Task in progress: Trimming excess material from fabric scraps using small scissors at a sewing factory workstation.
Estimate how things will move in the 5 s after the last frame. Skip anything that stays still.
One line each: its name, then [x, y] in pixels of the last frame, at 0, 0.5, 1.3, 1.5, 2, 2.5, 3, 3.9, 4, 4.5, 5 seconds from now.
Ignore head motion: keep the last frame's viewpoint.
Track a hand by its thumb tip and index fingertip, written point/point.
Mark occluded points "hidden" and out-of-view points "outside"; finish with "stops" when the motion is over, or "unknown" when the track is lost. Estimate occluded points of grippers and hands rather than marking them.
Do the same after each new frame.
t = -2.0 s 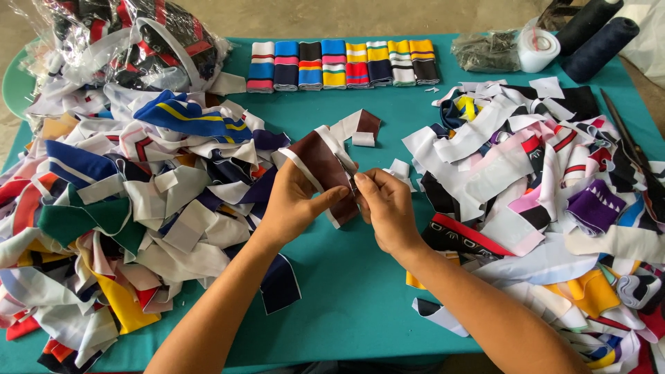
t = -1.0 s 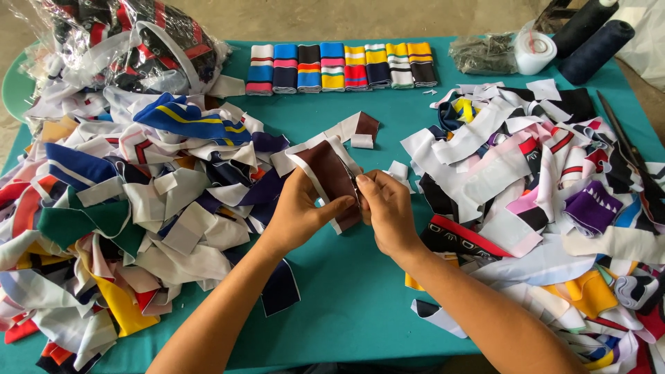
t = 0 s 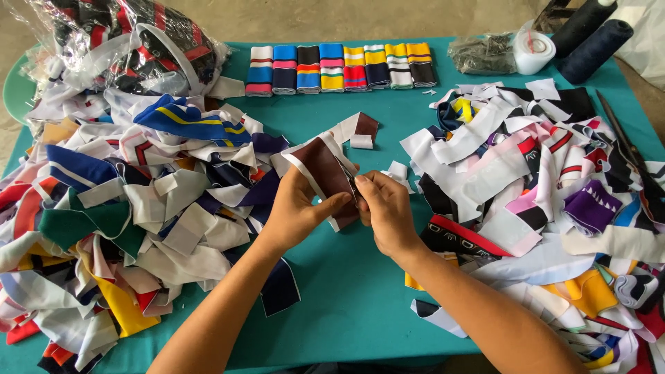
maroon fabric piece with white stripes: [325, 175] [327, 176] [330, 181] [331, 181] [332, 182] [334, 185] [322, 174] [266, 163] [253, 150] [279, 150] [330, 157]
small red-handled thread snips: [353, 187] [354, 187] [355, 185] [356, 184] [356, 184] [357, 183] [353, 178] [409, 148] [435, 131] [430, 123] [377, 143]
thin white fabric strip: hidden hidden hidden hidden hidden hidden hidden [321, 139] [343, 129] [364, 140] [388, 130]
left hand: [354, 196]/[342, 162] [351, 198]/[341, 168] [352, 203]/[346, 176] [355, 205]/[349, 176] [355, 207]/[348, 176] [353, 210]/[347, 181] [342, 193]/[332, 160] [256, 135]/[261, 126] [246, 128]/[249, 121] [261, 103]/[277, 129] [337, 146]/[336, 177]
right hand: [356, 175]/[357, 199] [358, 174]/[360, 201] [360, 174]/[362, 201] [359, 171]/[359, 199] [360, 174]/[362, 200] [360, 173]/[361, 198] [362, 168]/[360, 192] [395, 154]/[391, 142] [426, 132]/[423, 121] [404, 140]/[415, 114] [369, 148]/[365, 137]

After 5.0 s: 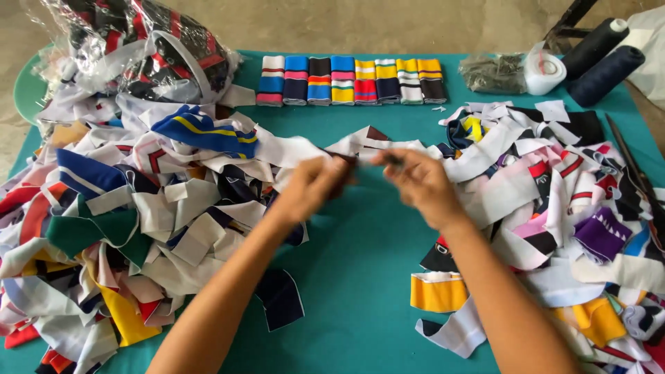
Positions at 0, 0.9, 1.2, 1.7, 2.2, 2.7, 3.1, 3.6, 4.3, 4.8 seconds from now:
maroon fabric piece with white stripes: [341, 171] [355, 188] [335, 168] [355, 173] [341, 174] [329, 156] [330, 155] [334, 157] [339, 159] [341, 160]
small red-handled thread snips: [390, 160] [374, 182] [377, 178] [376, 186] [379, 170] [360, 178] [363, 177] [360, 177] [369, 181] [370, 182]
left hand: [349, 161]/[345, 191] [353, 170]/[355, 186] [334, 160]/[325, 129] [372, 181]/[368, 165] [329, 146]/[335, 165] [345, 163]/[332, 138] [346, 164]/[332, 139] [355, 172]/[343, 143] [362, 174]/[350, 140] [364, 174]/[351, 143]
right hand: [381, 165]/[377, 153] [362, 183]/[361, 188] [364, 177]/[363, 182] [359, 178]/[361, 181] [375, 169]/[372, 181] [373, 168]/[368, 202] [377, 168]/[371, 203] [371, 181]/[355, 186] [373, 182]/[359, 181] [374, 180]/[361, 177]

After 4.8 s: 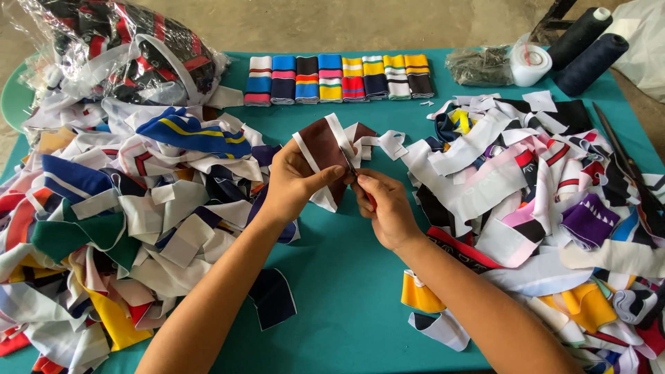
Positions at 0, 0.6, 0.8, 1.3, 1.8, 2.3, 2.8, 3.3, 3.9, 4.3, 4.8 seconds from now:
maroon fabric piece with white stripes: [324, 157] [329, 157] [331, 157] [332, 157] [336, 160] [338, 161] [341, 164] [333, 159] [338, 162] stops
left hand: [348, 170]/[334, 140] [350, 172]/[338, 149] [356, 176]/[344, 153] [354, 174]/[343, 151] [356, 179]/[347, 149] [357, 181]/[348, 151] [363, 184]/[354, 151] [355, 176]/[345, 148] [356, 170]/[348, 151] [358, 175]/[351, 153] [361, 176]/[353, 152]
right hand: [361, 177]/[349, 174] [364, 176]/[352, 175] [364, 175]/[352, 175] [364, 175]/[352, 177] [366, 175]/[354, 176] [367, 177]/[355, 178] [367, 177]/[357, 181] [367, 172]/[359, 194] [366, 175]/[358, 186] stops

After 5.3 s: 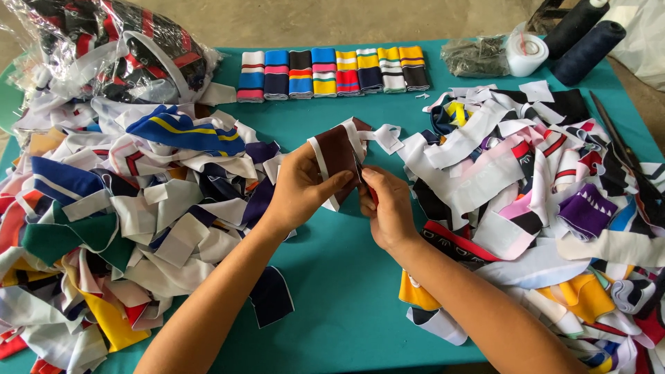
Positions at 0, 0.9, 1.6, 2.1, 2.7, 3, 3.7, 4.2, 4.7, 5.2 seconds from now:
maroon fabric piece with white stripes: [338, 160] [341, 162] [342, 163] [344, 163] [346, 165] [348, 165] [351, 165] stops
left hand: [355, 177]/[349, 150] [358, 180]/[352, 149] [357, 182]/[351, 157] [360, 183]/[354, 158] [359, 185]/[355, 159] [358, 187]/[357, 159] [359, 191]/[359, 164] [360, 193]/[360, 167] stops
right hand: [365, 171]/[358, 181] [367, 170]/[360, 181] [369, 171]/[361, 186] [369, 172]/[363, 186] [373, 172]/[364, 188] [374, 171]/[367, 191] stops

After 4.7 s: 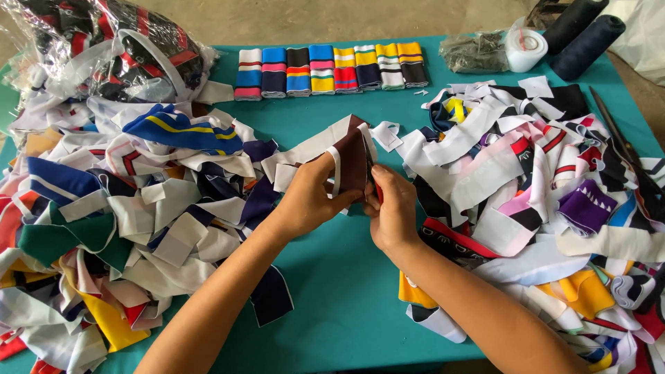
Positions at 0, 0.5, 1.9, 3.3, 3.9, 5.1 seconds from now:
maroon fabric piece with white stripes: [351, 163] [351, 163] [319, 180] [337, 183] [335, 187] [308, 172]
small red-handled thread snips: [373, 179] [373, 179] [368, 183] [375, 162] [364, 153] [436, 114]
thin white fabric strip: [387, 134] [387, 134] [387, 134] [387, 134] [387, 134] [401, 135]
thin white fabric strip: hidden hidden hidden hidden [349, 167] [377, 151]
left hand: [357, 197]/[358, 167] [359, 196]/[358, 168] [298, 143]/[296, 126] [335, 159]/[323, 170] [337, 158]/[342, 184] [307, 143]/[304, 169]
right hand: [374, 168]/[369, 186] [375, 170]/[367, 189] [347, 199]/[355, 214] [354, 166]/[355, 167] [363, 159]/[362, 182] [406, 130]/[425, 106]

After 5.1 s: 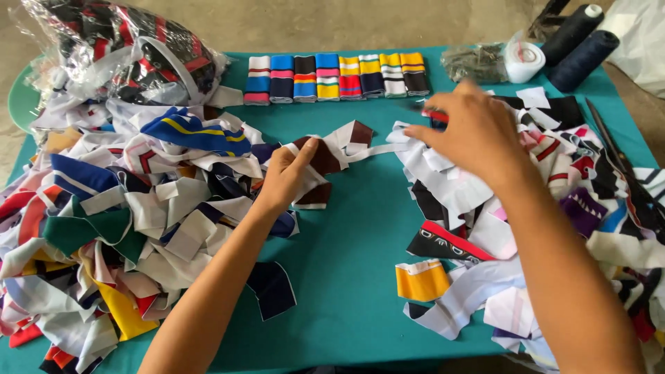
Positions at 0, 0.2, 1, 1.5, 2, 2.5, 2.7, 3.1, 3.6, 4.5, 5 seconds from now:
maroon fabric piece with white stripes: [315, 168] [319, 165] [309, 155] [316, 158] [322, 160] [322, 159] [322, 159] [323, 159] [322, 159] [327, 164] [327, 164]
small red-handled thread snips: [436, 116] [421, 124] [354, 157] [347, 162] [348, 162] [349, 160] [348, 161] [350, 161] [351, 157] [354, 166] [355, 165]
left hand: [315, 141]/[311, 166] [328, 143]/[332, 146] [327, 152]/[318, 119] [339, 160]/[329, 125] [349, 167]/[340, 129] [349, 167]/[340, 129] [349, 168]/[340, 129] [351, 168]/[342, 130] [347, 170]/[339, 135] [356, 178]/[348, 139] [352, 178]/[343, 136]
right hand: [408, 131]/[427, 108] [373, 142]/[374, 145] [362, 151]/[363, 184] [358, 159]/[359, 196] [355, 158]/[360, 192] [356, 159]/[359, 190] [357, 159]/[359, 191] [358, 159]/[359, 191] [358, 158]/[362, 191] [358, 160]/[364, 192] [363, 157]/[363, 192]

